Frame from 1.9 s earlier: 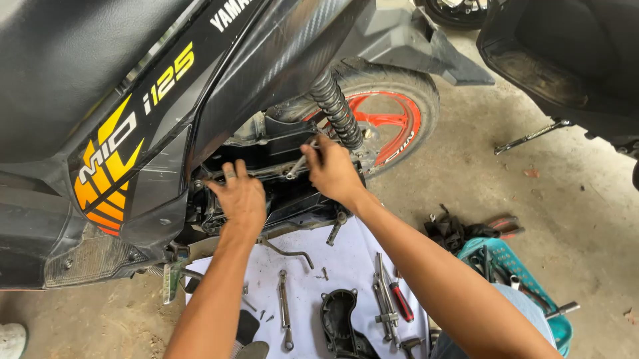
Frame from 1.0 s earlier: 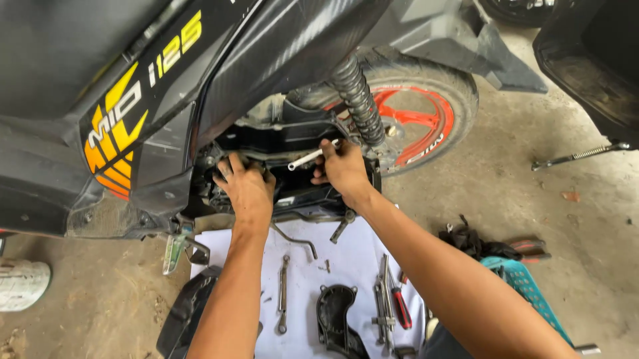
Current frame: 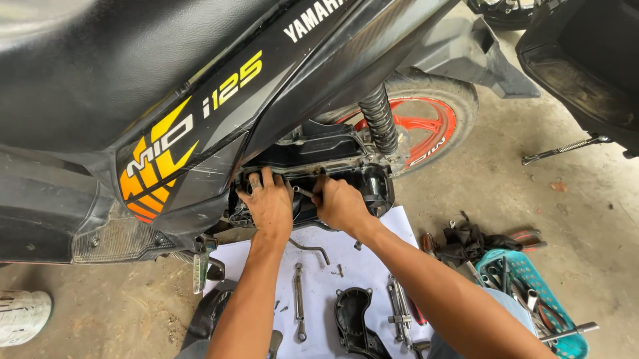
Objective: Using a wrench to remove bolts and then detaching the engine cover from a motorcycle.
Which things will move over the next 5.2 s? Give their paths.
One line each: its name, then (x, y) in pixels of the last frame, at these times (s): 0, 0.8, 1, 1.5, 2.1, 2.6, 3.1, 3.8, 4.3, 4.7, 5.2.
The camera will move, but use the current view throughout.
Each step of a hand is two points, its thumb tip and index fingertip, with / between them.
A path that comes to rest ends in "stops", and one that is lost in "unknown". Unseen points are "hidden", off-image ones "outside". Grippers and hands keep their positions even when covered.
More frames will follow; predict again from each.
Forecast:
small silver ring wrench: (313, 196) (312, 187) (306, 186) (308, 189) (306, 188) (306, 192) (305, 195) (290, 180) (304, 193) stops
left hand: (284, 179)/(277, 184) (287, 185)/(277, 182) (290, 188)/(282, 188) (289, 191)/(280, 188) (286, 200)/(281, 186) (282, 206)/(292, 196) (280, 200)/(289, 191) (287, 207)/(285, 194) (282, 200)/(287, 196) (285, 204)/(285, 203) (293, 185)/(290, 193)
right hand: (318, 197)/(320, 197) (319, 190)/(319, 188) (315, 190)/(315, 188) (318, 191)/(318, 189) (317, 189)/(314, 185) (308, 194)/(315, 192) (308, 195)/(317, 192) (295, 181)/(294, 180) (312, 195)/(313, 192) (310, 196)/(317, 193) (307, 194)/(319, 190)

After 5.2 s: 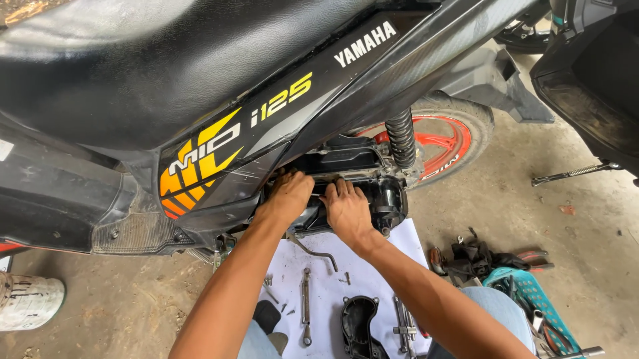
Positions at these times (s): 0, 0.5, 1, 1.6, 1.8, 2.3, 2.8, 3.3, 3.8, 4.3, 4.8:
small silver ring wrench: (321, 195) (303, 176) (328, 189) (325, 198) (325, 194) (321, 190) (327, 195) (332, 199) (331, 203) (366, 191) (363, 192)
left hand: (307, 187)/(304, 195) (305, 197)/(306, 196) (307, 199)/(314, 188) (301, 198)/(311, 194) (301, 198)/(311, 194) (300, 199)/(311, 192) (313, 197)/(312, 193) (305, 201)/(317, 194) (301, 203)/(313, 197) (344, 192)/(348, 185) (354, 192)/(348, 190)
right hand: (321, 196)/(332, 193) (306, 181)/(307, 178) (332, 192)/(338, 187) (332, 199)/(334, 202) (327, 196)/(331, 198) (325, 190)/(329, 189) (311, 185)/(314, 187) (339, 205)/(339, 203) (340, 204)/(340, 206) (374, 196)/(376, 194) (372, 190)/(380, 185)

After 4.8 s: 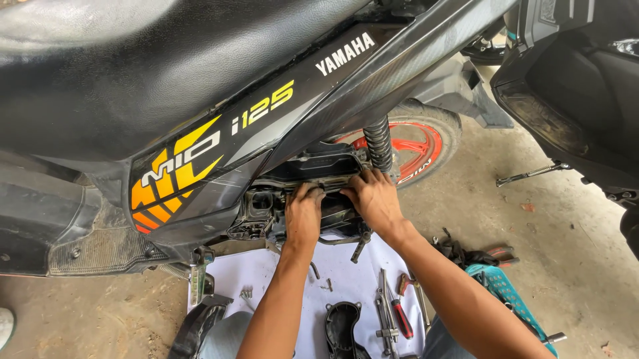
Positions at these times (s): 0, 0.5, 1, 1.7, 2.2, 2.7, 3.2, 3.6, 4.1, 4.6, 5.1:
small silver ring wrench: (335, 192) (303, 196) (330, 184) (335, 189) (331, 184) (329, 184) (335, 190) (301, 201) (337, 186) (335, 189) (305, 196)
right hand: (344, 190)/(352, 185) (297, 197)/(301, 200) (328, 187)/(335, 178) (349, 183)/(351, 185) (331, 181)/(336, 181) (332, 183)/(333, 180) (349, 182)/(348, 185) (297, 199)/(301, 197) (351, 176)/(350, 179) (352, 183)/(347, 190) (307, 199)/(311, 193)

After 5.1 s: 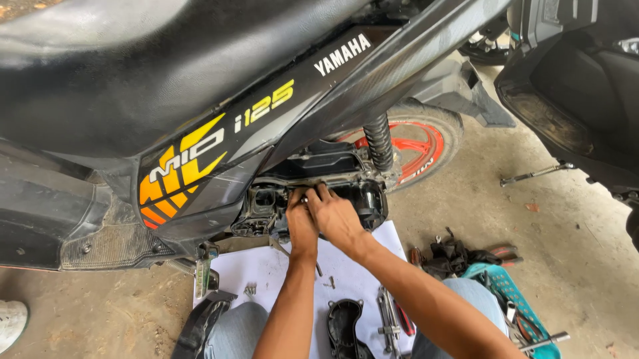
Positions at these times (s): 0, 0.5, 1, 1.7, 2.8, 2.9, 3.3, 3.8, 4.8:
small silver ring wrench: (308, 199) (336, 197) (337, 196) (334, 197) (338, 195) (338, 195) (318, 198) (336, 194) (337, 193)
right hand: (310, 202)/(313, 197) (352, 188)/(347, 194) (351, 188)/(350, 193) (347, 190)/(343, 191) (355, 188)/(349, 196) (354, 187)/(348, 195) (316, 201)/(321, 204) (356, 187)/(346, 192) (354, 186)/(344, 190)

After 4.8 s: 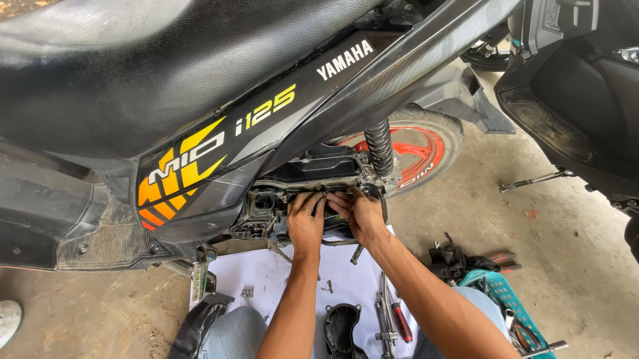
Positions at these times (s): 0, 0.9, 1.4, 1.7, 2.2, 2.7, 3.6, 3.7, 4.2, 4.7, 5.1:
small silver ring wrench: (338, 194) (342, 197) (319, 201) (338, 194) (341, 195) (340, 195) (323, 202) (339, 198) (339, 195) (342, 198) (336, 195)
right hand: (357, 187)/(346, 191) (360, 186)/(353, 196) (319, 204)/(320, 201) (345, 184)/(346, 192) (357, 189)/(351, 195) (349, 185)/(347, 192) (318, 204)/(320, 204) (347, 188)/(350, 192) (344, 188)/(347, 192) (360, 190)/(354, 195) (336, 190)/(341, 186)

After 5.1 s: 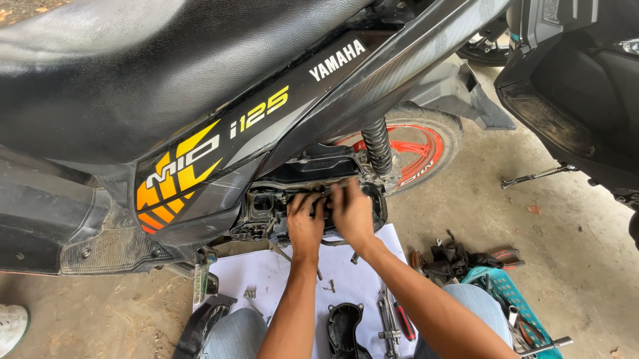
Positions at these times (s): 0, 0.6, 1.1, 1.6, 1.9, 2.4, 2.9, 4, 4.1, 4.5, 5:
small silver ring wrench: (332, 192) (339, 195) (325, 194) (359, 182) (355, 187) (351, 186) (340, 187) (339, 192) (340, 194) (338, 198) (334, 195)
right hand: (332, 188)/(337, 184) (357, 185)/(353, 191) (326, 196)/(329, 194) (361, 169)/(364, 175) (355, 174)/(360, 179) (349, 176)/(356, 183) (345, 179)/(346, 183) (349, 183)/(349, 191) (356, 179)/(351, 187) (355, 189)/(348, 195) (341, 184)/(341, 189)

